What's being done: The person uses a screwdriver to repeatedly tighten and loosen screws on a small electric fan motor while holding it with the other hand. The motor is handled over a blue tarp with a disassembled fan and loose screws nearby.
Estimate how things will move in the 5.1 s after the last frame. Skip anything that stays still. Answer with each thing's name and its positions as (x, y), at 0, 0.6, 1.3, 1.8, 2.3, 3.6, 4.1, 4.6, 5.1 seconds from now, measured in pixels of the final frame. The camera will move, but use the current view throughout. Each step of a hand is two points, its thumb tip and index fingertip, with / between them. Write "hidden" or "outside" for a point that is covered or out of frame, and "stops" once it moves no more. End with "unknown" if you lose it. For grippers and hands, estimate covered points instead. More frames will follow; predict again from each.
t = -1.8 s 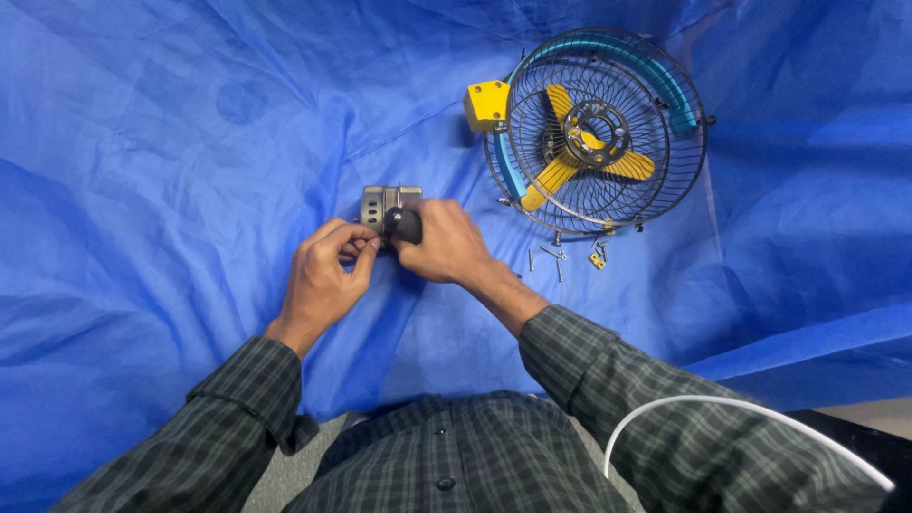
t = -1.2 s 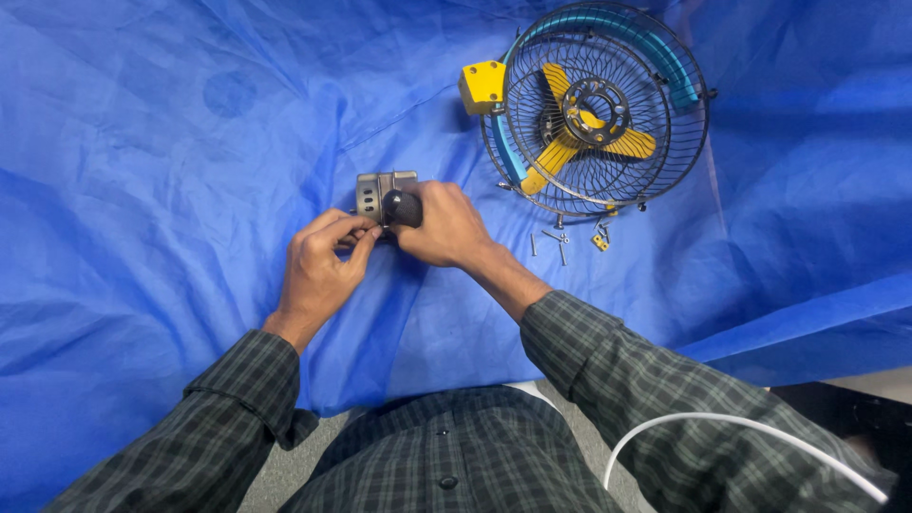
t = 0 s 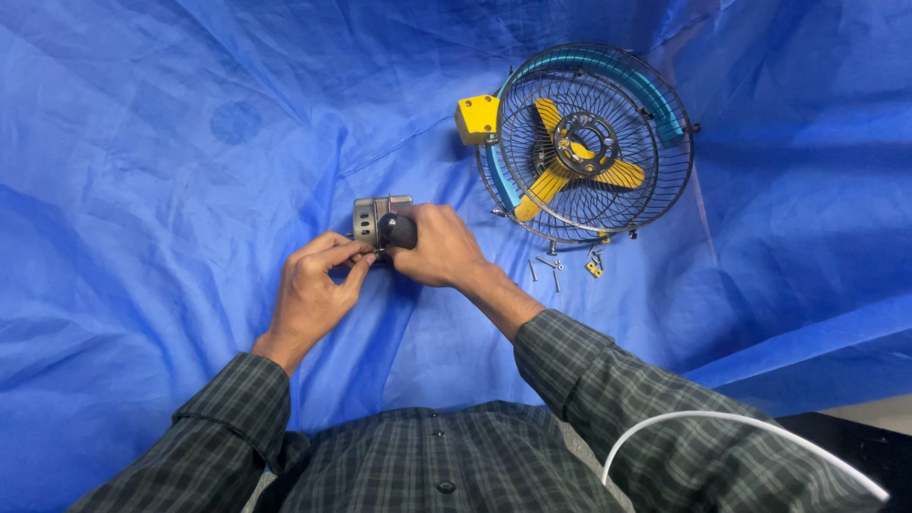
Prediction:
black-handled screwdriver: (396, 234) (397, 234) (420, 222) (494, 232) (494, 242) stops
left hand: (370, 259)/(369, 246) (368, 249)/(362, 246) (371, 254)/(368, 246) (387, 260)/(371, 243) (390, 262)/(373, 244) (392, 261)/(374, 245) (393, 261)/(374, 245) (378, 256)/(378, 241) (374, 254)/(373, 233)
right hand: (395, 251)/(394, 228) (397, 250)/(398, 230) (401, 234)/(417, 219) (536, 190)/(517, 196) (551, 215)/(530, 220) (549, 218)/(530, 222) (549, 218)/(533, 222) (521, 220)/(530, 222) (511, 222)/(524, 223)

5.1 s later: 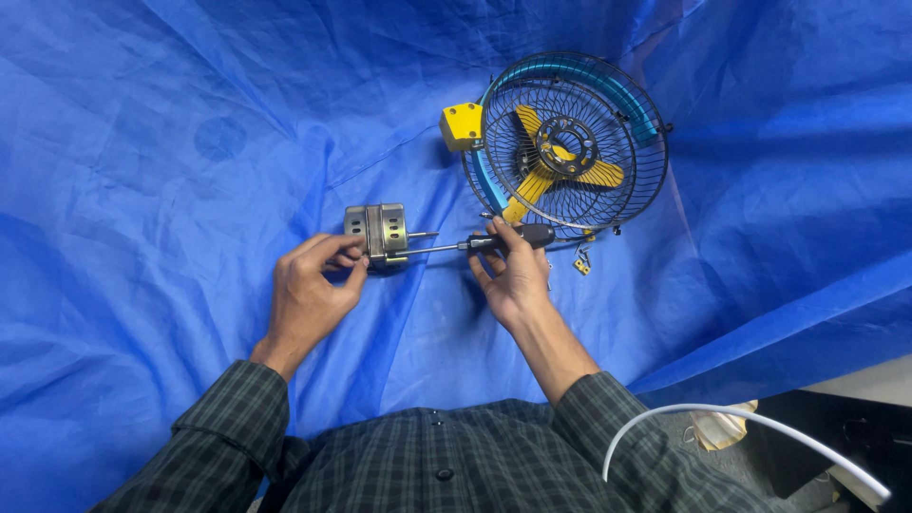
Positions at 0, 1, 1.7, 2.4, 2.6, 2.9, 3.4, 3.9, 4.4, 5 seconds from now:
black-handled screwdriver: (482, 244) (482, 249) (481, 236) (479, 238) (478, 239) (494, 225) (409, 246) (393, 245) (385, 239) (385, 237)
right hand: (496, 223)/(509, 224) (499, 227)/(500, 225) (495, 214)/(507, 218) (504, 224)/(515, 209) (515, 219)/(522, 206) (508, 175)/(512, 181) (390, 257)/(412, 256) (384, 255)/(393, 251) stops

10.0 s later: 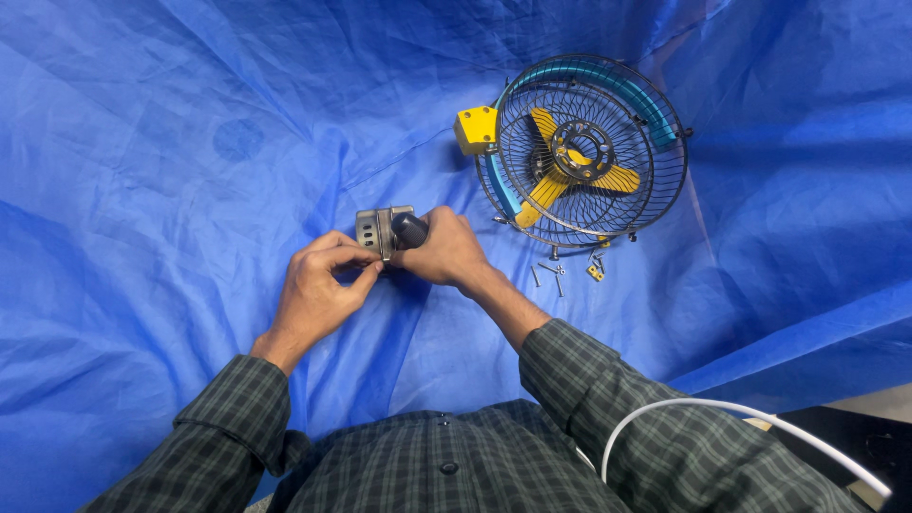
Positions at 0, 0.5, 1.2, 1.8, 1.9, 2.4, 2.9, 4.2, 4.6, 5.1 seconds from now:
black-handled screwdriver: (409, 234) (409, 233) (409, 233) (409, 234) (410, 233) (409, 234) (410, 235) (478, 222) (494, 214) (500, 230)
right hand: (392, 259)/(419, 251) (393, 258)/(417, 251) (392, 257)/(418, 251) (394, 257)/(420, 251) (391, 257)/(417, 251) (392, 257)/(417, 253) (395, 258)/(418, 253) (480, 174)/(485, 163) (548, 174)/(535, 180) (547, 197)/(540, 207)

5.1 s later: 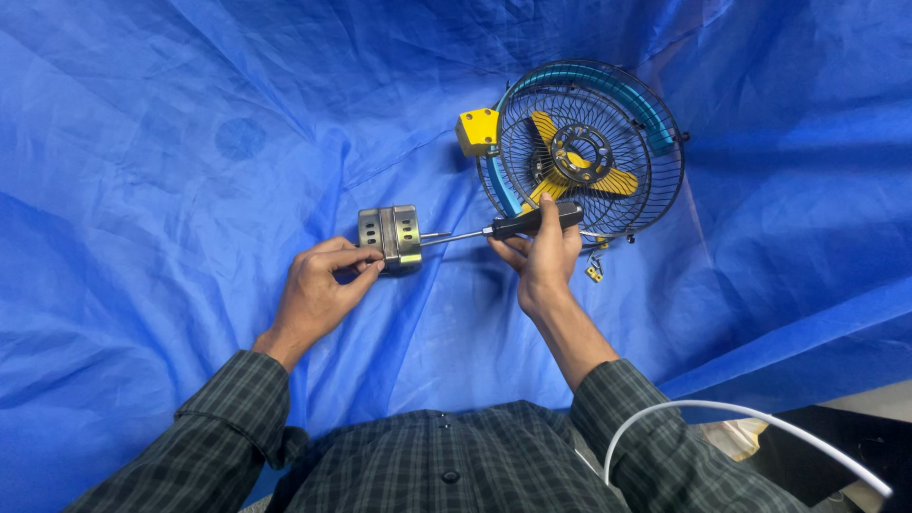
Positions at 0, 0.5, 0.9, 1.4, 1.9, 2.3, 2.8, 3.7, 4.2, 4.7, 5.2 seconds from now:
black-handled screwdriver: (502, 228) (500, 243) (492, 245) (492, 244) (491, 244) (491, 246) (489, 245) (491, 244) stops
right hand: (548, 195)/(541, 206) (549, 216)/(550, 224) (537, 218)/(536, 223) (519, 218)/(531, 223) (519, 225)/(522, 226) (520, 226)/(524, 229) (514, 226)/(522, 230) (518, 226)/(526, 227) (513, 224)/(526, 225) (511, 218)/(517, 223) (507, 226)/(521, 222)

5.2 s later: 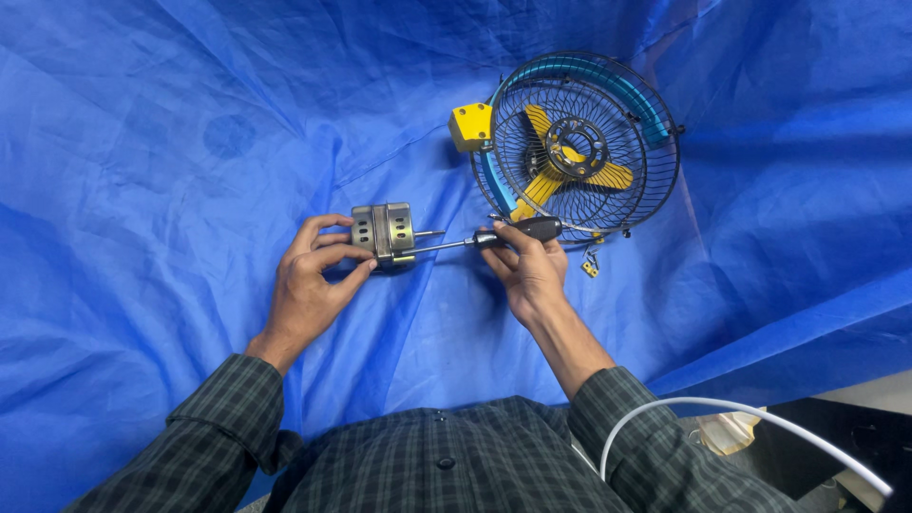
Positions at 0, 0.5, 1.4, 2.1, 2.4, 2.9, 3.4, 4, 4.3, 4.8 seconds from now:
black-handled screwdriver: (484, 238) (485, 239) (481, 245) (483, 246) (484, 251) (399, 248) (401, 241) stops
right hand: (500, 226)/(514, 222) (508, 218)/(512, 224) (508, 234)/(520, 232) (505, 230)/(520, 224) (471, 203)/(473, 197) (385, 257)/(402, 253) (381, 253)/(408, 254) (385, 256)/(406, 251) stops

